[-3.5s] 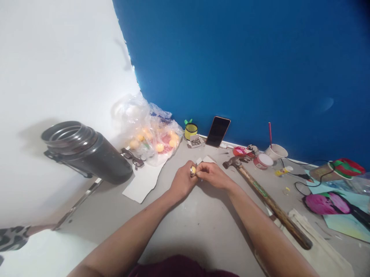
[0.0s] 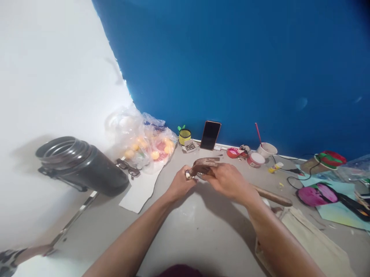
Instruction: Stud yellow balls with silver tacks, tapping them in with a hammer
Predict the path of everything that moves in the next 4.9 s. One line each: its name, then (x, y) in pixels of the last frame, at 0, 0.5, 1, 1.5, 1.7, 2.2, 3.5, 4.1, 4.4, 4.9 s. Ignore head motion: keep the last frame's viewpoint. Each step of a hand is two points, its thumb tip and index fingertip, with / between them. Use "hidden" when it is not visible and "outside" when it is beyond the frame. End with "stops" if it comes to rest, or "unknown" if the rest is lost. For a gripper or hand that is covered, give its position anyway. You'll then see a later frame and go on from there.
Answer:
yellow ball studded with silver tacks: (189, 174) (188, 168) (189, 166) (182, 167) (183, 167) (183, 166) (189, 167) (191, 167) (191, 170) (191, 172)
claw hammer with wooden handle: (240, 184) (260, 191) (256, 188) (256, 192) stops
left hand: (199, 179)/(194, 173) (185, 162)/(193, 163) (186, 163)/(193, 165) (178, 160)/(186, 168) (178, 160)/(188, 167) (179, 160)/(189, 166) (192, 169)/(190, 163) (196, 169)/(195, 163) (197, 177)/(195, 169) (194, 178)/(194, 173)
right hand: (207, 172)/(204, 170) (224, 163)/(226, 162) (225, 165)/(227, 163) (203, 166)/(202, 169) (199, 171)/(199, 173) (198, 171)/(198, 173) (202, 169)/(200, 169) (199, 171)/(201, 169) (197, 172)/(198, 172) (196, 176)/(196, 175)

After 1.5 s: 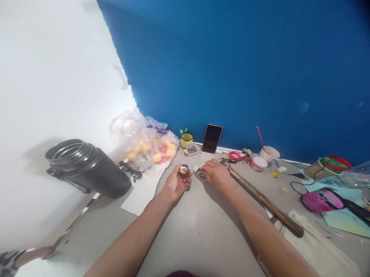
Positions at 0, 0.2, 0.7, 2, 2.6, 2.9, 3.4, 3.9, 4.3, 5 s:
yellow ball studded with silver tacks: (184, 170) (185, 170) (184, 170) (190, 170) (193, 171) (192, 174) (193, 176) (193, 176) (195, 179) (191, 176)
left hand: (180, 163)/(188, 171) (180, 164)/(190, 170) (180, 164)/(190, 170) (194, 173)/(192, 167) (197, 173)/(196, 166) (199, 181)/(197, 173) (196, 182)/(196, 177) (195, 182)/(195, 178) (197, 183)/(196, 180) (195, 182)/(195, 178)
right hand: (204, 170)/(204, 173) (200, 174)/(200, 177) (200, 175)/(199, 176) (203, 173)/(201, 173) (200, 175)/(203, 173) (199, 176)/(199, 176) (197, 179)/(198, 178) (197, 180)/(197, 179) (198, 176)/(199, 176) (196, 179)/(197, 179)

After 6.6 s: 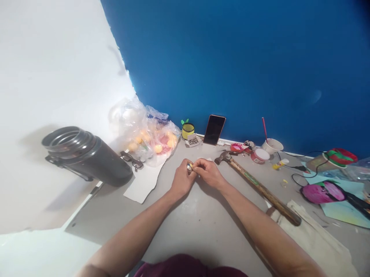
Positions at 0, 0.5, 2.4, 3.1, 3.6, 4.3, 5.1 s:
claw hammer with wooden handle: (258, 187) (258, 187) (244, 170) (270, 181) (262, 181) (260, 184) (260, 184)
right hand: (194, 168)/(195, 170) (194, 169)/(194, 170) (212, 163)/(211, 164) (232, 162)/(233, 161) (232, 164)/(233, 164) (203, 169)/(201, 168) (203, 159)/(199, 160)

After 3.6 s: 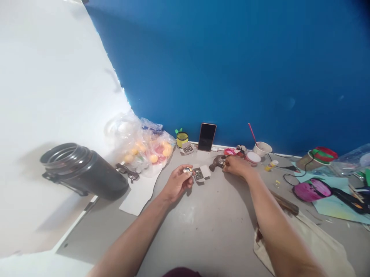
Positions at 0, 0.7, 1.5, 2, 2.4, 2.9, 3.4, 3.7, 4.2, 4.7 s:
yellow ball studded with silver tacks: (187, 171) (185, 169) (186, 169) (187, 176) (187, 179) (186, 174) (190, 174) (189, 172) (187, 174) (186, 168)
left hand: (193, 174)/(191, 168) (191, 175)/(187, 165) (189, 176)/(189, 167) (193, 170)/(191, 175) (194, 171)/(192, 176) (194, 173)/(197, 174) (197, 171)/(198, 175) (199, 168)/(197, 174) (194, 168)/(192, 175) (192, 172)/(191, 166)
right hand: (227, 169)/(228, 169) (199, 176)/(197, 175) (197, 166)/(194, 167) (193, 167)/(190, 170) (198, 164)/(194, 165) (200, 162)/(197, 163) (201, 161)/(198, 162) (198, 164)/(194, 165) (193, 168)/(190, 168) (197, 163)/(199, 164)

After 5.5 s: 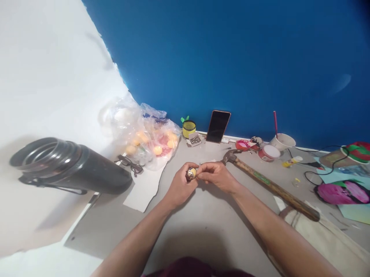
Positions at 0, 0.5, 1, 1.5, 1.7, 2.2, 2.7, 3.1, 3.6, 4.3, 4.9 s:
left hand: (197, 181)/(198, 171) (195, 182)/(196, 176) (194, 181)/(195, 176) (193, 182)/(195, 176) (195, 181)/(195, 176) (195, 179)/(193, 170) (194, 181)/(195, 174) (192, 183)/(195, 176) (192, 180)/(192, 175) (192, 185)/(192, 181) (196, 186)/(193, 181)
right hand: (197, 176)/(197, 176) (196, 178)/(198, 177) (195, 177)/(198, 178) (196, 178)/(197, 179) (197, 176)/(198, 177) (201, 169)/(203, 171) (196, 178)/(198, 179) stops

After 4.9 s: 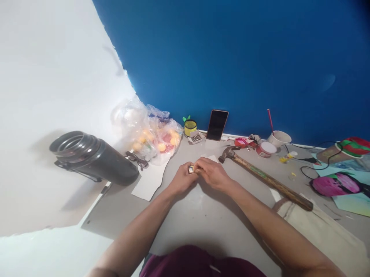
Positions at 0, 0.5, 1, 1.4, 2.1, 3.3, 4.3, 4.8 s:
claw hammer with wooden handle: (266, 178) (266, 178) (267, 178) (280, 178) (253, 164) (274, 178) (273, 184) (273, 184)
left hand: (196, 177)/(194, 173) (198, 175)/(196, 172) (202, 172)/(198, 163) (194, 165)/(198, 160) (201, 172)/(200, 164) (195, 168)/(200, 164) (193, 161)/(192, 162) (195, 169)/(195, 165)
right hand: (197, 170)/(197, 173) (198, 170)/(199, 172) (234, 159)/(237, 155) (239, 159)/(241, 158) (215, 159)/(215, 158) (235, 157)/(238, 158) (221, 153)/(220, 155) (208, 168)/(206, 168)

